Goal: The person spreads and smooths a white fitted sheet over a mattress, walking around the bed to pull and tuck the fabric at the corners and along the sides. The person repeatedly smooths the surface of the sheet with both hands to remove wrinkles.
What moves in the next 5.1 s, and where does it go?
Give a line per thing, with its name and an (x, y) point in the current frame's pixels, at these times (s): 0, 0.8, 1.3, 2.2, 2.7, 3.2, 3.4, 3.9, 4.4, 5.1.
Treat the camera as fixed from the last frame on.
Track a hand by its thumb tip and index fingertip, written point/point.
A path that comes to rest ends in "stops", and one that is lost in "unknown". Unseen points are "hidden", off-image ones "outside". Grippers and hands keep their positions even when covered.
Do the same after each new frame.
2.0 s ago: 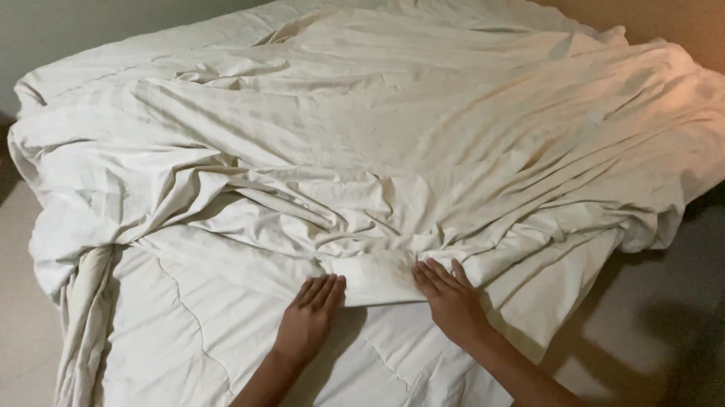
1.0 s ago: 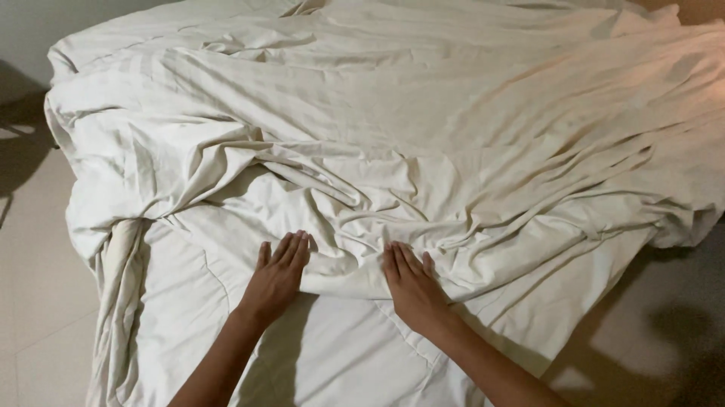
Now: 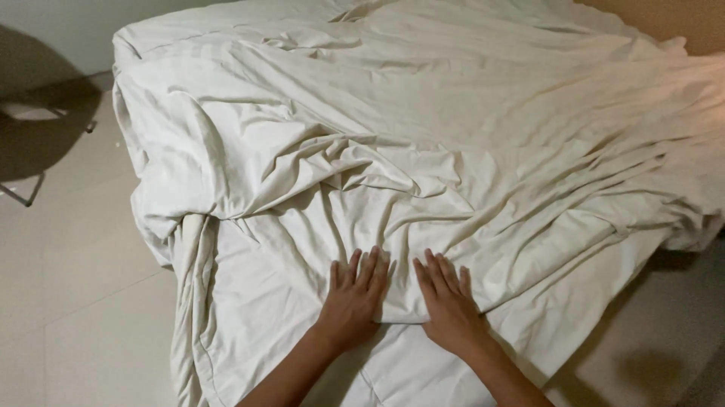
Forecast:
white fitted sheet: (425, 141) (452, 145) (393, 149) (396, 155) (363, 156) (373, 156) (369, 160) (366, 157) (349, 169) (351, 168)
left hand: (378, 315)/(384, 258) (405, 318)/(407, 285) (350, 312)/(358, 282) (297, 319)/(307, 294) (274, 366)/(290, 312) (245, 318)/(262, 267) (232, 325)/(249, 277) (211, 348)/(230, 313) outside/(287, 335) (290, 391)/(310, 357)
right hand: (432, 319)/(418, 258) (430, 323)/(419, 291) (415, 340)/(396, 303) (348, 341)/(349, 318) (347, 379)/(337, 323) (412, 337)/(387, 290) (423, 350)/(393, 306) (439, 391)/(413, 336) (379, 390)/(364, 327) (379, 396)/(360, 363)

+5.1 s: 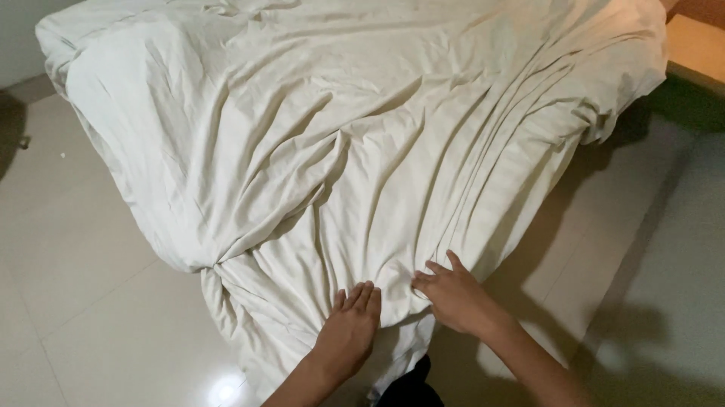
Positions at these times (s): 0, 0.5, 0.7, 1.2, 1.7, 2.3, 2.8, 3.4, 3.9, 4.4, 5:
white fitted sheet: (362, 107) (360, 112) (367, 108) (356, 96) (367, 70) (353, 66) (355, 68) (356, 72) (366, 68) (362, 89) (359, 89)
left hand: (365, 322)/(372, 289) (386, 345)/(371, 289) (388, 323)/(368, 251) (370, 305)/(369, 297) (373, 287)/(372, 251) (444, 235)/(438, 202) (439, 275)/(440, 275) (473, 258)/(474, 222) (466, 280)/(467, 251) (357, 329)/(332, 245) (325, 299)/(327, 270)
right hand: (443, 299)/(415, 282) (421, 297)/(393, 262) (400, 287)/(379, 239) (418, 283)/(405, 267) (458, 261)/(425, 235) (493, 195)/(459, 175) (508, 244)/(484, 235) (495, 231)/(477, 202) (520, 238)/(491, 214) (375, 331)/(355, 243) (364, 298)/(345, 264)

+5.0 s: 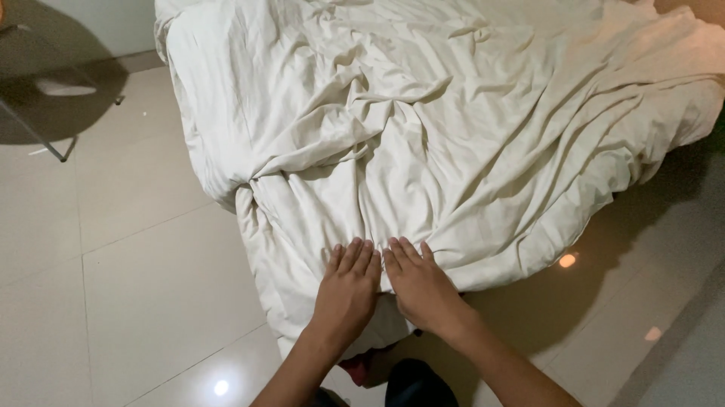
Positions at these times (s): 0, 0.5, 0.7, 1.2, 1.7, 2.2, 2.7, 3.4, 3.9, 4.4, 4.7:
white fitted sheet: (419, 96) (415, 89) (414, 87) (413, 84) (408, 86) (414, 64) (443, 48) stops
left hand: (369, 275)/(374, 249) (364, 295)/(373, 257) (376, 282)/(367, 242) (366, 214)/(353, 178) (373, 236)/(362, 193) (382, 213)/(370, 173) (381, 215)/(357, 170) (2, 154)/outside (10, 125)/outside outside outside
right hand: (404, 283)/(390, 249) (400, 298)/(389, 256) (385, 280)/(388, 228) (375, 224)/(390, 180) (375, 229)/(392, 192) (399, 236)/(413, 202) (450, 238)/(472, 206) (208, 135)/(243, 98) (180, 77)/(214, 52) outside outside

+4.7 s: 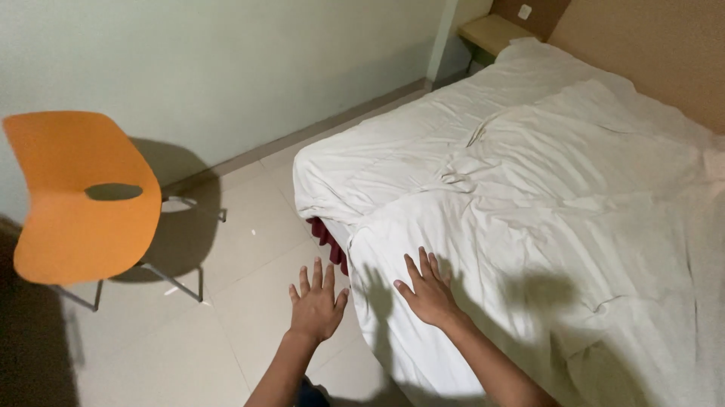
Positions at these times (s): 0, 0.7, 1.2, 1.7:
left hand: (347, 291)/(329, 265) (281, 202)/(276, 184) (261, 150)/(260, 135) (251, 138)/(257, 123)
right hand: (398, 282)/(408, 255) (330, 210)/(349, 192) (309, 171)/(330, 157) (304, 162)/(328, 157)

